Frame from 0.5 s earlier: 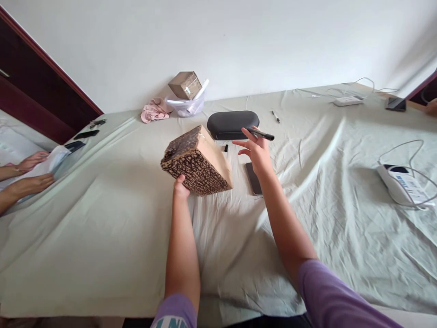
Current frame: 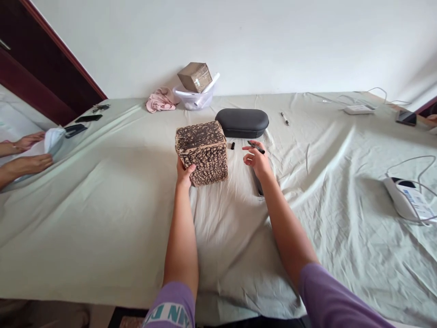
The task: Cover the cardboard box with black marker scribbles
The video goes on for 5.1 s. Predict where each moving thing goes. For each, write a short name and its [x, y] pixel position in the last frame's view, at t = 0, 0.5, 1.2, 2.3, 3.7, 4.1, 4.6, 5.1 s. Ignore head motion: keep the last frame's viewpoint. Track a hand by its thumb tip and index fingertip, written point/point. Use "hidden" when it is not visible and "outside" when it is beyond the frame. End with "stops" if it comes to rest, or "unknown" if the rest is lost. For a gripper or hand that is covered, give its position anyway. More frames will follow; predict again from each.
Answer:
black marker: [256, 148] [242, 158] [233, 153] [230, 148] [232, 152] [232, 155] [237, 158] [237, 160]
right hand: [250, 149]/[251, 143] [238, 161]/[239, 153] [229, 161]/[228, 156] [225, 156]/[226, 156] [229, 148]/[237, 140] [231, 150]/[236, 144] [233, 156]/[233, 147] [242, 152]/[244, 141]

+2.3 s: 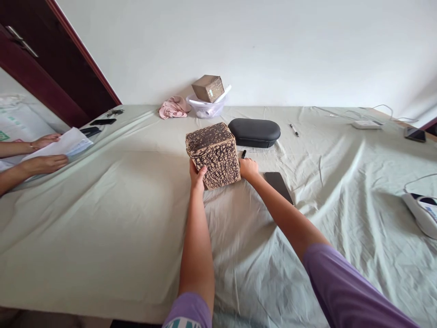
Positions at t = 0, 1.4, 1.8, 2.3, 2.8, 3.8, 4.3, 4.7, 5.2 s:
cardboard box with black scribbles: [214, 156] [216, 156] [214, 156] [216, 155] [216, 157] [228, 159] [227, 170] [237, 171] [293, 169]
black marker: [243, 157] [244, 160] [244, 164] [249, 167] [251, 168] [251, 168] [251, 168] hidden hidden
black marker cap: [244, 152] [247, 152] [247, 154] [248, 157] [249, 160] [249, 160] [249, 160] hidden hidden
black smartphone: [278, 188] [278, 188] [278, 188] [278, 188] [278, 188] [278, 186] [281, 195] [324, 217] [324, 217]
left hand: [205, 167]/[198, 152] [208, 167]/[199, 150] [207, 167]/[198, 150] [207, 167]/[199, 150] [208, 168]/[199, 150] [228, 178]/[208, 158] [224, 192]/[211, 173] [231, 201]/[231, 181] [249, 197]/[219, 129]
right hand: [238, 165]/[238, 164] [241, 156]/[249, 149] [243, 158]/[248, 152] [245, 165]/[245, 156] [257, 161]/[258, 150] [268, 189]/[268, 183] [270, 189]/[268, 170] [285, 220]/[297, 150] [355, 221]/[382, 122]

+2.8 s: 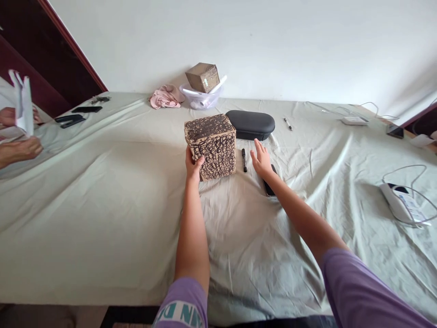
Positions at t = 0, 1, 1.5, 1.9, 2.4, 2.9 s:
cardboard box with black scribbles: [211, 147] [223, 149] [222, 160] [232, 159] [287, 155] [260, 148]
black smartphone: [270, 182] [270, 176] [272, 184] [312, 201] stops
left hand: [203, 157]/[193, 140] [223, 168]/[202, 148] [219, 181]/[205, 164] [226, 189]/[226, 171] [245, 181]/[215, 114] [253, 171]/[209, 101]
right hand: [251, 152]/[252, 141] [262, 180]/[261, 173] [263, 179]/[262, 161] [278, 203]/[290, 140] [340, 201]/[370, 110] [298, 156]/[295, 141]

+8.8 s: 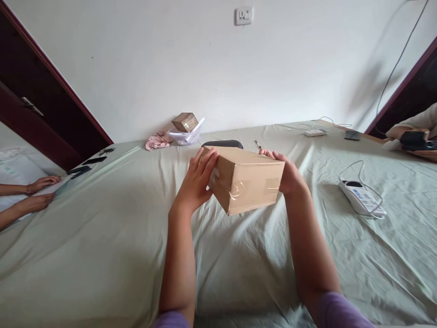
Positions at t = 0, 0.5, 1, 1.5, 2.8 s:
cardboard box with black scribbles: [244, 179] [226, 169] [222, 165] [201, 181] [224, 168]
left hand: [213, 183]/[219, 151] [211, 176]/[196, 146] [222, 174]/[179, 143] [173, 167]/[194, 153] [206, 188]/[204, 154]
right hand: [271, 148]/[255, 154] [248, 187]/[250, 139] [229, 186]/[254, 135] [236, 177]/[236, 146] [235, 200]/[248, 137]

